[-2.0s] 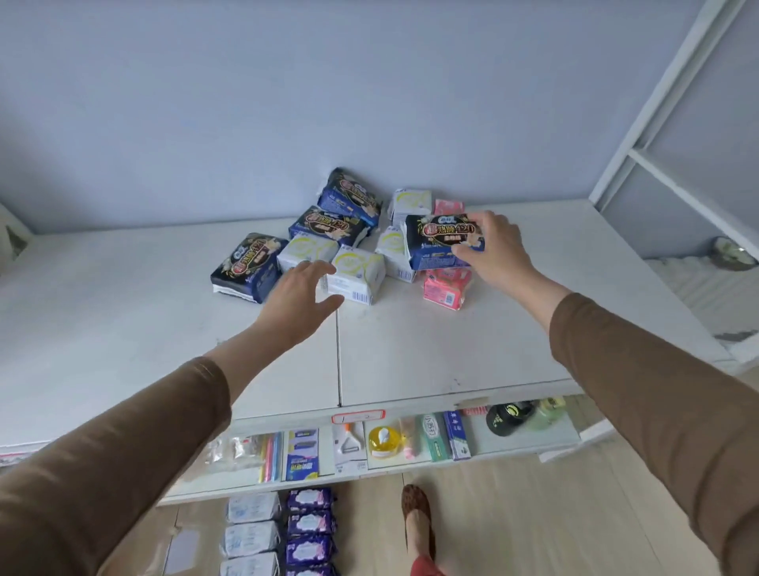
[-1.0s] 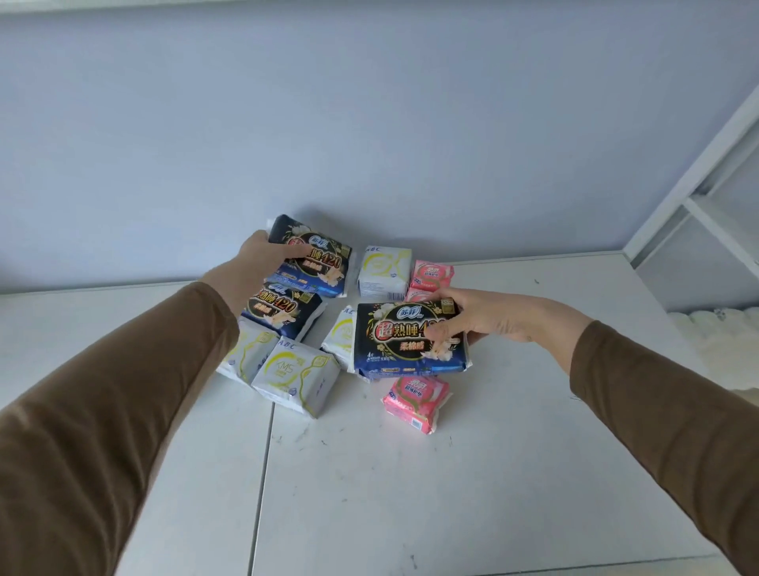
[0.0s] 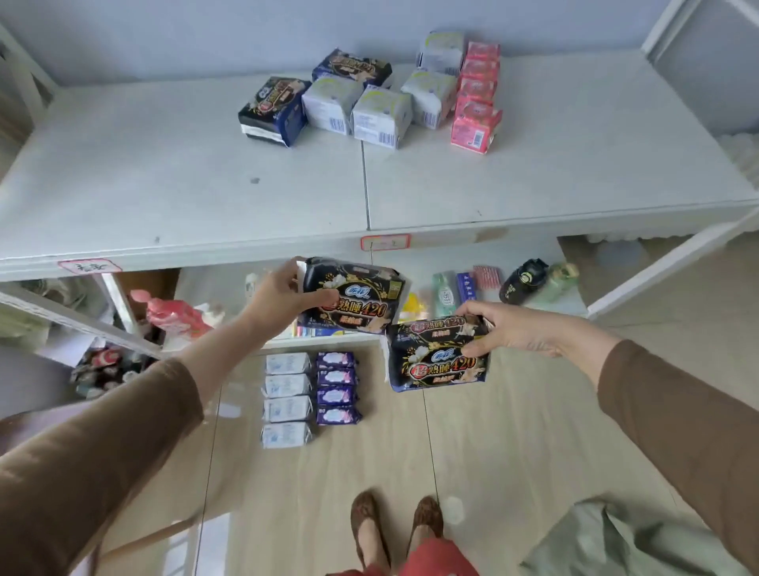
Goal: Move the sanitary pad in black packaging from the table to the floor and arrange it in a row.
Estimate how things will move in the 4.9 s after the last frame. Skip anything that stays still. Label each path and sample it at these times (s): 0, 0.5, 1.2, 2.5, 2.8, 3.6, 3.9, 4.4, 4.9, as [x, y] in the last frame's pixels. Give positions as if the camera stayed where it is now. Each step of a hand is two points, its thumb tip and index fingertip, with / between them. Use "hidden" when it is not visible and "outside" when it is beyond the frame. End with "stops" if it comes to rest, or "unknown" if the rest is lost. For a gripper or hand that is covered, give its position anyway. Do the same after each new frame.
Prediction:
black sanitary pad pack: [438, 354] [417, 420] [388, 390] [380, 375] stops
black sanitary pad pack: [350, 297] [371, 388] [384, 363] [378, 356] stops
black sanitary pad pack: [275, 109] [275, 109] [275, 109] [275, 109] [275, 109] [275, 109] [275, 109] [282, 103] [266, 90]
black sanitary pad pack: [353, 69] [353, 69] [353, 69] [353, 69] [353, 69] [353, 69] [353, 69] [347, 68] [348, 35]
left hand: [339, 296]/[319, 282] [360, 403]/[347, 387] [370, 368]/[367, 354] [372, 393]/[372, 371] [384, 365]/[382, 333] [292, 172]/[276, 138] [270, 117]/[250, 93] [289, 113]/[260, 114] [276, 109]/[238, 101]
right hand: [462, 356]/[450, 326] [431, 427]/[433, 403] [401, 399]/[401, 383] [417, 395]/[415, 376] [424, 358]/[422, 333] [371, 162]/[372, 136] [368, 94]/[368, 71] [353, 81]/[375, 76] [356, 48]/[374, 26]

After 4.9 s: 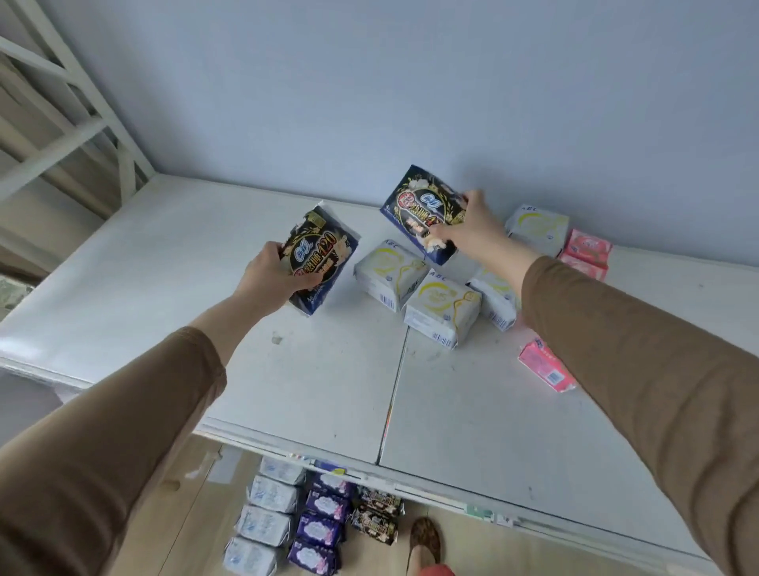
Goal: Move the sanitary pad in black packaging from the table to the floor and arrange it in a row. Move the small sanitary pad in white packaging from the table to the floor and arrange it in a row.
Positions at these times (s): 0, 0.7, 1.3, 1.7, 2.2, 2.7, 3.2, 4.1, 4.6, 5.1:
black sanitary pad pack: [317, 258] [267, 556] outside [368, 575] [371, 551] [371, 562] stops
black sanitary pad pack: [425, 214] outside outside outside outside outside stops
left hand: [321, 278]/[288, 256] outside/[244, 531] outside outside/[352, 555] [347, 559]/[360, 532] outside/[346, 550] outside [442, 517]/[441, 457] [405, 340]/[397, 302] [402, 281]/[395, 224]
right hand: [429, 231]/[457, 209] outside/[431, 573] outside outside outside outside outside [543, 536]/[550, 481] [481, 346]/[489, 319] [435, 310]/[464, 289]

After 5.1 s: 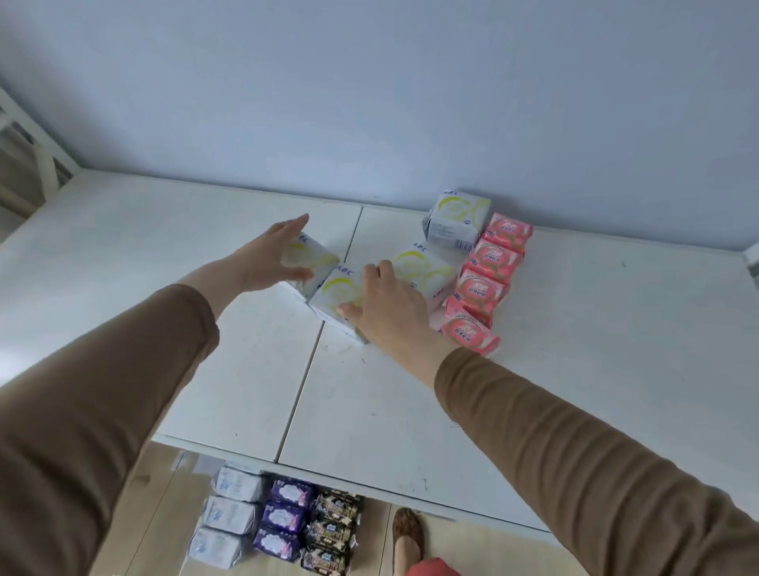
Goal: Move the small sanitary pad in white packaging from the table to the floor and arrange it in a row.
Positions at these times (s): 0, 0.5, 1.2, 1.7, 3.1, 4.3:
small white ABC pad pack: [307, 264] [274, 310] outside outside [384, 501] [384, 501]
small white ABC pad pack: [343, 299] [323, 339] outside outside [378, 527] [379, 528]
left hand: [311, 275]/[305, 216] [262, 337]/[268, 288] outside outside [362, 504]/[374, 480] outside
right hand: [341, 304]/[374, 281] [325, 361]/[342, 311] outside outside [390, 544]/[391, 519] outside

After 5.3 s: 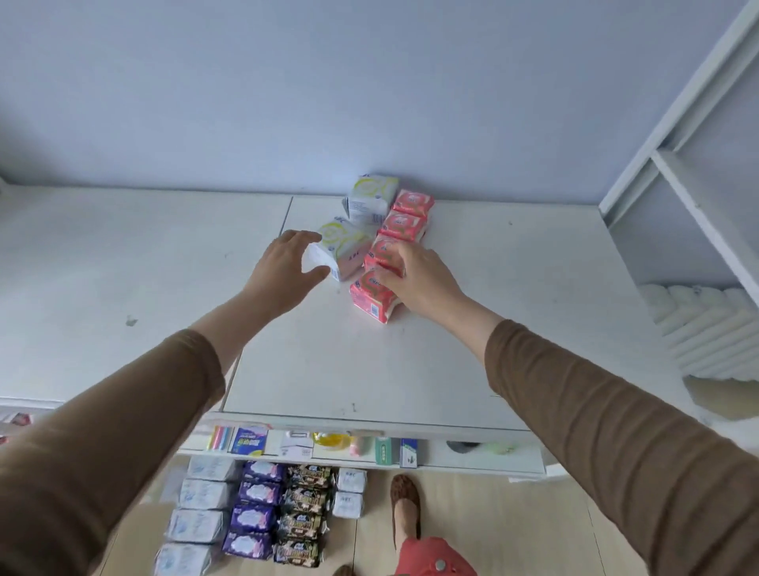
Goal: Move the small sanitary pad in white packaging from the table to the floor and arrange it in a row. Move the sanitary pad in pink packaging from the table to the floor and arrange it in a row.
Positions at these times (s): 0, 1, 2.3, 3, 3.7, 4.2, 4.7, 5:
small white ABC pad pack: [340, 247] [300, 270] outside outside outside [342, 563] stops
small white ABC pad pack: [371, 198] [372, 197] [263, 557] [335, 569] [346, 533] stops
left hand: [324, 268]/[318, 238] [370, 217]/[362, 183] outside/[256, 517] outside/[330, 550] [336, 545]/[335, 520] [309, 564]/[314, 542] outside outside
right hand: [378, 270]/[385, 256] [314, 297]/[321, 249] outside outside outside outside/[360, 555] outside outside

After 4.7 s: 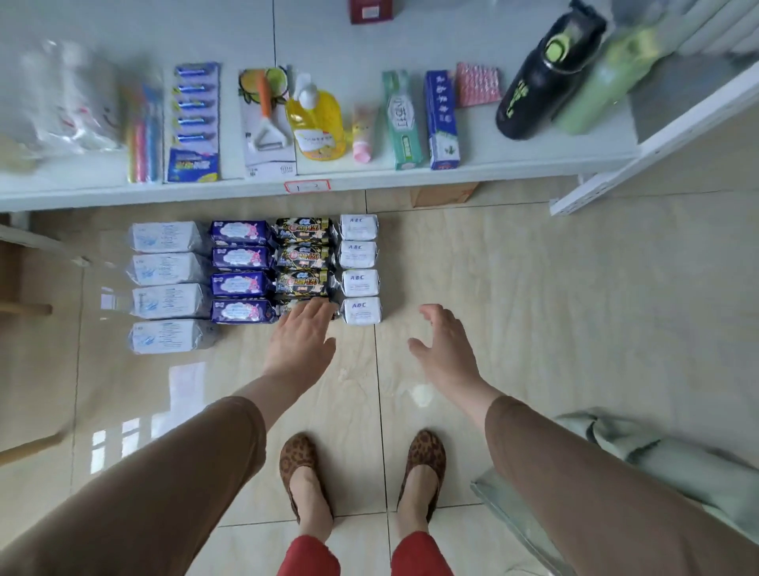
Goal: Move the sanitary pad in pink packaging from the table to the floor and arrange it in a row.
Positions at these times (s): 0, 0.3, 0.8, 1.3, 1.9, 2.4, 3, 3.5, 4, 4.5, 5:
pink sanitary pad pack: outside outside outside outside outside outside outside [561, 288] [449, 284] [416, 274] [398, 254]
pink sanitary pad pack: outside outside outside outside outside hidden hidden [442, 226] [412, 244] [403, 229] [400, 225]
left hand: [331, 337]/[334, 304] [360, 265]/[352, 196] unknown
right hand: [414, 339]/[420, 312] [510, 259]/[513, 205] unknown

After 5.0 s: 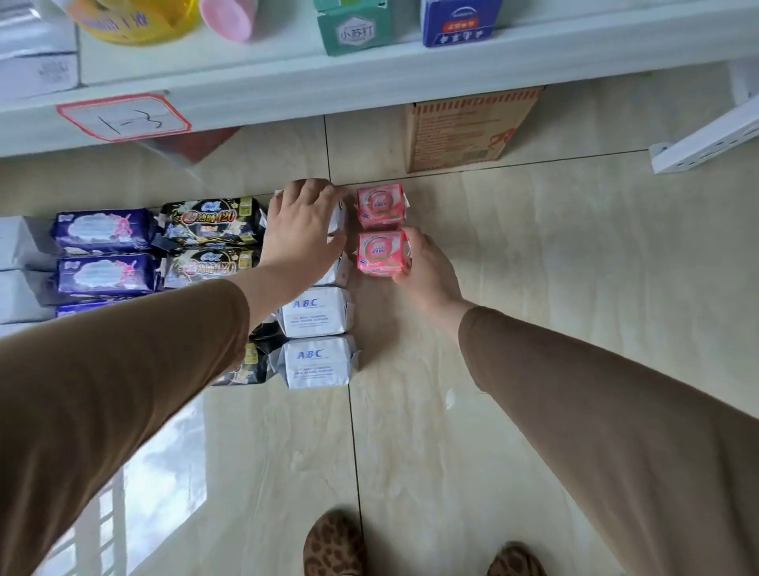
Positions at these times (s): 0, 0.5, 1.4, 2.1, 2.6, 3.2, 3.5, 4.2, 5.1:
left hand: [340, 231]/[339, 191] [333, 287]/[332, 243] unknown
right hand: [402, 271]/[400, 235] [436, 306]/[435, 249] unknown

